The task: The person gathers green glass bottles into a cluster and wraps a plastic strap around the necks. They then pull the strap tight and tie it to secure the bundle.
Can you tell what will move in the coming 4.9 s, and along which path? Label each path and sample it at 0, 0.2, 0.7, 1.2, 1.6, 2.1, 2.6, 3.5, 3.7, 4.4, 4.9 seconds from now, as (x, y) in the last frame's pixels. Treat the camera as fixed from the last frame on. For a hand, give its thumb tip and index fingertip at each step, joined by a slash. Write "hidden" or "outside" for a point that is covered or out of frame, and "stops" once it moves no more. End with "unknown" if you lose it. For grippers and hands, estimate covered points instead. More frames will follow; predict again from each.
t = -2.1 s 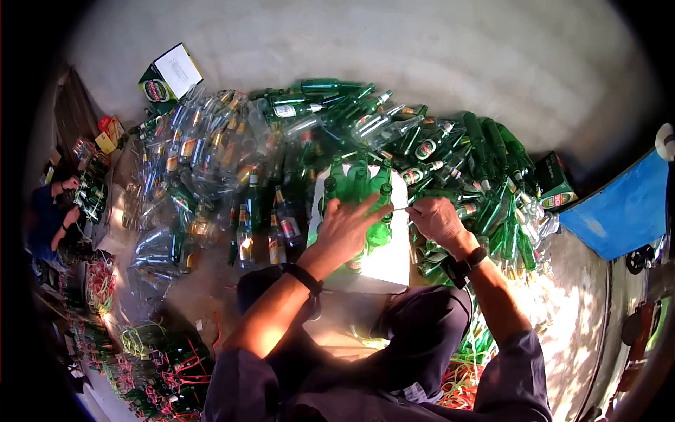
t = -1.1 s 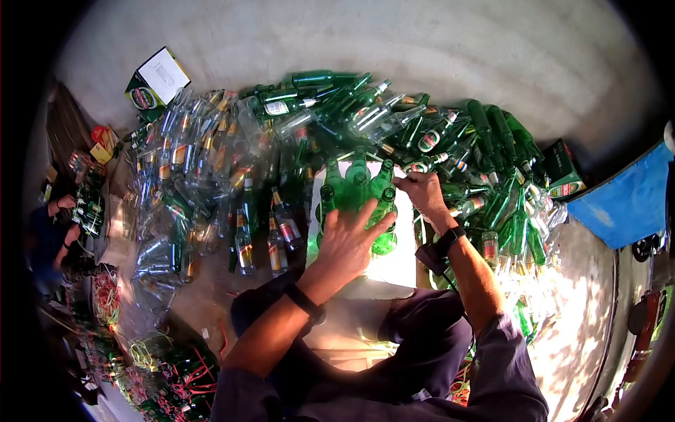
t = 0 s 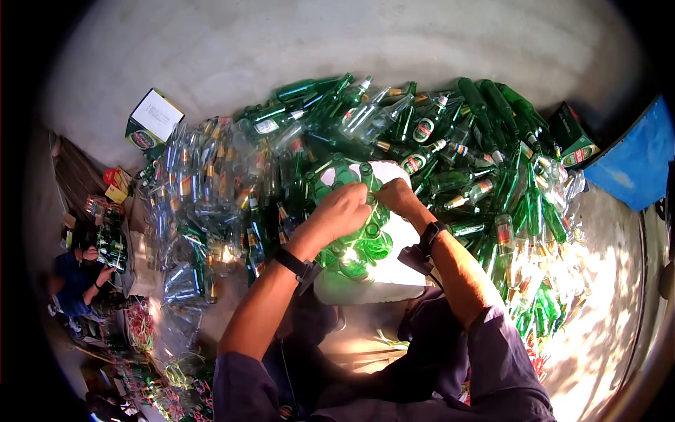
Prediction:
bundle of green glass bottles: (353, 222) (353, 222) (353, 222) (353, 222) (353, 222) (353, 222) (353, 222) (346, 223) (345, 223) (337, 224) (331, 206)
light green plastic strap: (372, 195) (374, 198) (367, 193) (356, 193) (352, 191) (354, 193) (374, 199) (388, 199) (391, 200) (387, 193) (360, 156)
left hand: (366, 205)/(355, 203) (366, 205)/(359, 198) (346, 203)/(344, 194) (332, 187)/(331, 180) (320, 181)/(323, 177) (320, 175)/(327, 174) (348, 195)/(342, 178) (378, 224)/(373, 196) (375, 226)/(372, 198) (371, 227)/(368, 201) (370, 228)/(367, 200)
right hand: (368, 189)/(379, 194) (378, 194)/(387, 204) (377, 187)/(382, 194) (376, 198)/(376, 202) (373, 181)/(377, 184) (374, 193)/(377, 196) (381, 196)/(392, 205) (394, 197)/(404, 205) (398, 199)/(408, 207) (400, 193)/(411, 196) (364, 153)/(370, 152)

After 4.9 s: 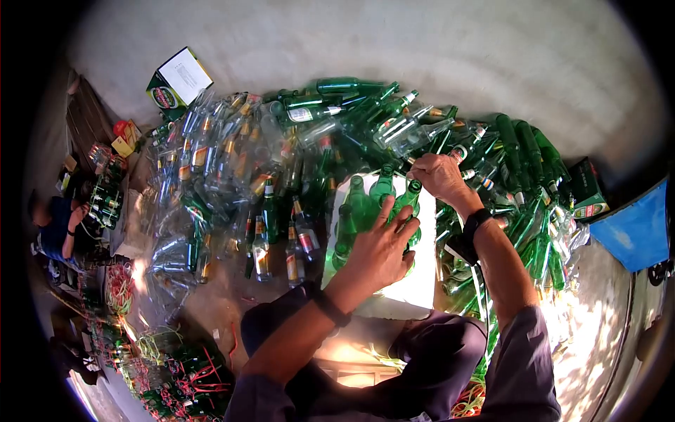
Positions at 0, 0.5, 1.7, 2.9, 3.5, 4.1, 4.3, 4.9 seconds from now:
bundle of green glass bottles: (376, 218) (379, 227) (382, 241) (389, 242) (391, 240) (378, 240) (388, 245) (388, 245)
light green plastic strap: (407, 172) (406, 192) (431, 245) (434, 240) (432, 236) (436, 239) (433, 241) (421, 236)
left hand: (409, 249)/(414, 221) (399, 270)/(404, 232) (344, 256)/(341, 226) (429, 261)/(440, 224) (424, 257)/(447, 216) (424, 251)/(436, 229) (406, 243)/(421, 226) (395, 214)/(401, 209)
right hand: (412, 171)/(417, 171) (413, 180)/(413, 183) (439, 244)/(436, 250) (435, 237)/(433, 245) (430, 237)/(430, 242) (433, 236)/(436, 248) (435, 239)/(439, 253) (437, 240)/(441, 255)

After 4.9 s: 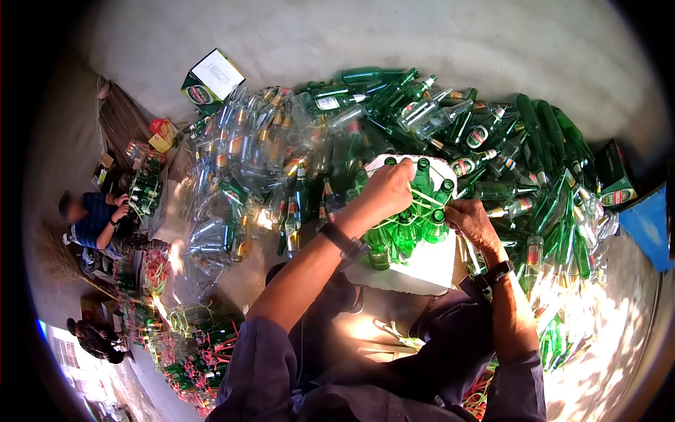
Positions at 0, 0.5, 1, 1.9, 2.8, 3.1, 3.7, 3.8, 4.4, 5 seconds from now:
light green plastic strap: (428, 200) (432, 203) (448, 218) (450, 224) (457, 215) (458, 210) (444, 178) (444, 176) (452, 185) (453, 198)
left hand: (403, 180)/(408, 175) (404, 181)/(414, 183) (432, 224)/(435, 192) (442, 222)/(440, 200) (440, 221)/(438, 196) (442, 222)/(439, 193) (441, 222)/(437, 197) (441, 223)/(436, 197) (438, 217)/(434, 196) (435, 222)/(436, 196)
right hand: (445, 206)/(450, 221) (445, 207)/(446, 217) (453, 216)/(454, 229) (457, 221)/(458, 232) (467, 219)/(471, 223) (471, 210)/(472, 213) (451, 172)/(452, 171) (450, 172)/(449, 170) (447, 183)/(445, 186) (455, 189)/(462, 199)

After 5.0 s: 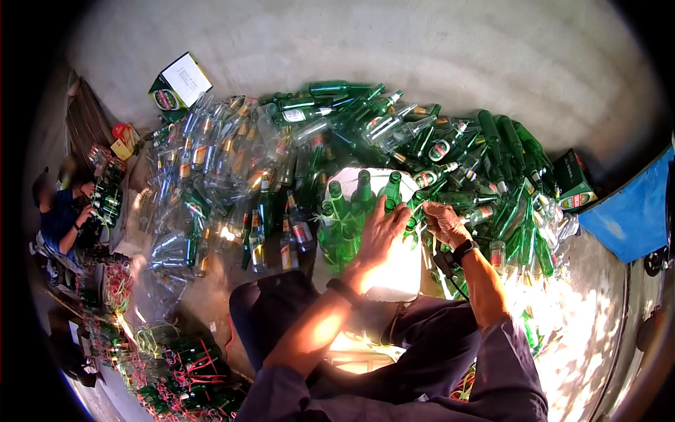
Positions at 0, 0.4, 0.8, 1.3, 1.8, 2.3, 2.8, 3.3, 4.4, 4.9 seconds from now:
light green plastic strap: (421, 208) (417, 209) (416, 209) (417, 210) (419, 223) (409, 233) (411, 230) (412, 221) (414, 220) (410, 217)
left hand: (406, 231)/(407, 207) (390, 276)/(391, 252) (355, 270)/(347, 271) (358, 272)/(349, 262) (336, 243)/(331, 232) (339, 238)/(340, 233) (342, 246)/(331, 227) (393, 223)/(414, 198) (396, 215)/(416, 192) (389, 211)/(399, 196)
right hand: (423, 200)/(430, 209) (423, 199)/(433, 212) (423, 200)/(434, 212) (423, 199)/(432, 211) (428, 216)/(437, 229) (419, 230)/(425, 243) (419, 227)/(414, 230) (411, 216)/(412, 229) (424, 223)/(424, 230) (425, 217)/(425, 226)

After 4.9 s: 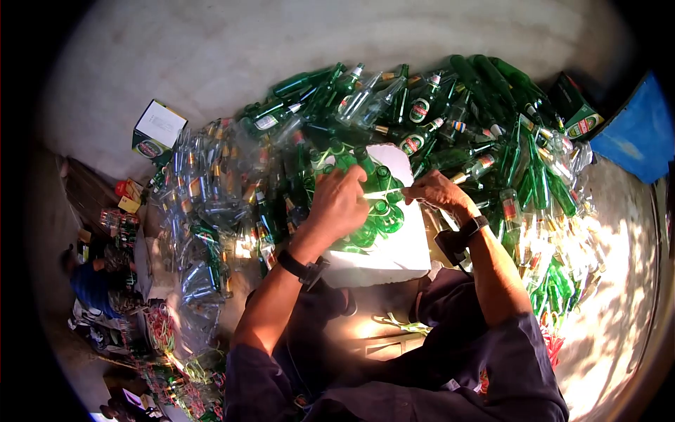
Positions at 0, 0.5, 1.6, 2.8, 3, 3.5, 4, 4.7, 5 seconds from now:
light green plastic strap: (384, 194) (373, 199) (391, 200) (394, 235) (397, 223) (406, 221) (370, 181) (385, 188) (376, 193)
left hand: (356, 195)/(362, 176) (342, 190)/(340, 179) (337, 180)/(347, 174) (365, 233)/(371, 224) (366, 233)/(373, 204) (368, 229)/(369, 194) (372, 228)/(363, 190) (369, 228)/(366, 195) (357, 193)/(359, 185)
right hand: (403, 189)/(408, 197) (400, 205)/(405, 212) (411, 199)/(420, 207) (410, 242)/(429, 250) (424, 227)/(438, 231) (430, 226)/(450, 231) (382, 175)/(393, 174) (377, 181)/(385, 190) (378, 182)/(385, 190)

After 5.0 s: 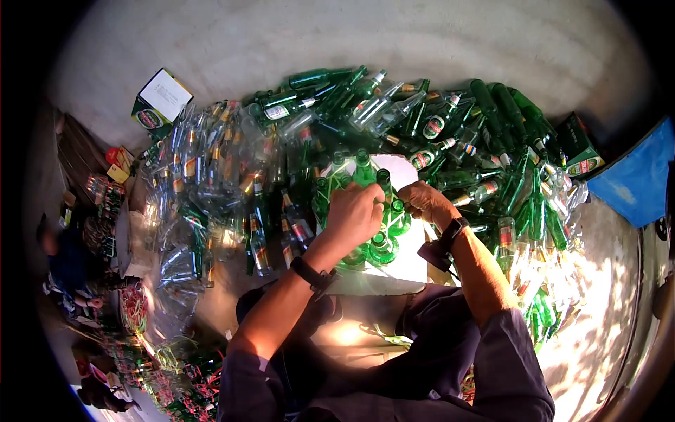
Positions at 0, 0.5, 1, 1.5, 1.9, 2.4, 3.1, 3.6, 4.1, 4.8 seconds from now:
light green plastic strap: (393, 206) (393, 200) (393, 203) (389, 204) (393, 206) (381, 205) (373, 206) (375, 201) (378, 202) (382, 211)
left hand: (377, 204)/(380, 196) (375, 205)/(384, 197) (376, 200)/(379, 193) (377, 193)/(372, 191) (376, 199)/(371, 196) (360, 209)/(354, 204) (351, 218)/(345, 213) (346, 200)/(348, 197) (344, 201)/(351, 202) (354, 219)/(359, 200)
right hand: (394, 195)/(401, 203) (389, 194)/(393, 201) (399, 199)/(406, 209) (400, 194)/(409, 207) (412, 203)/(419, 214) (399, 196)/(397, 203) (392, 190)/(394, 194) (399, 194)/(404, 204) stops

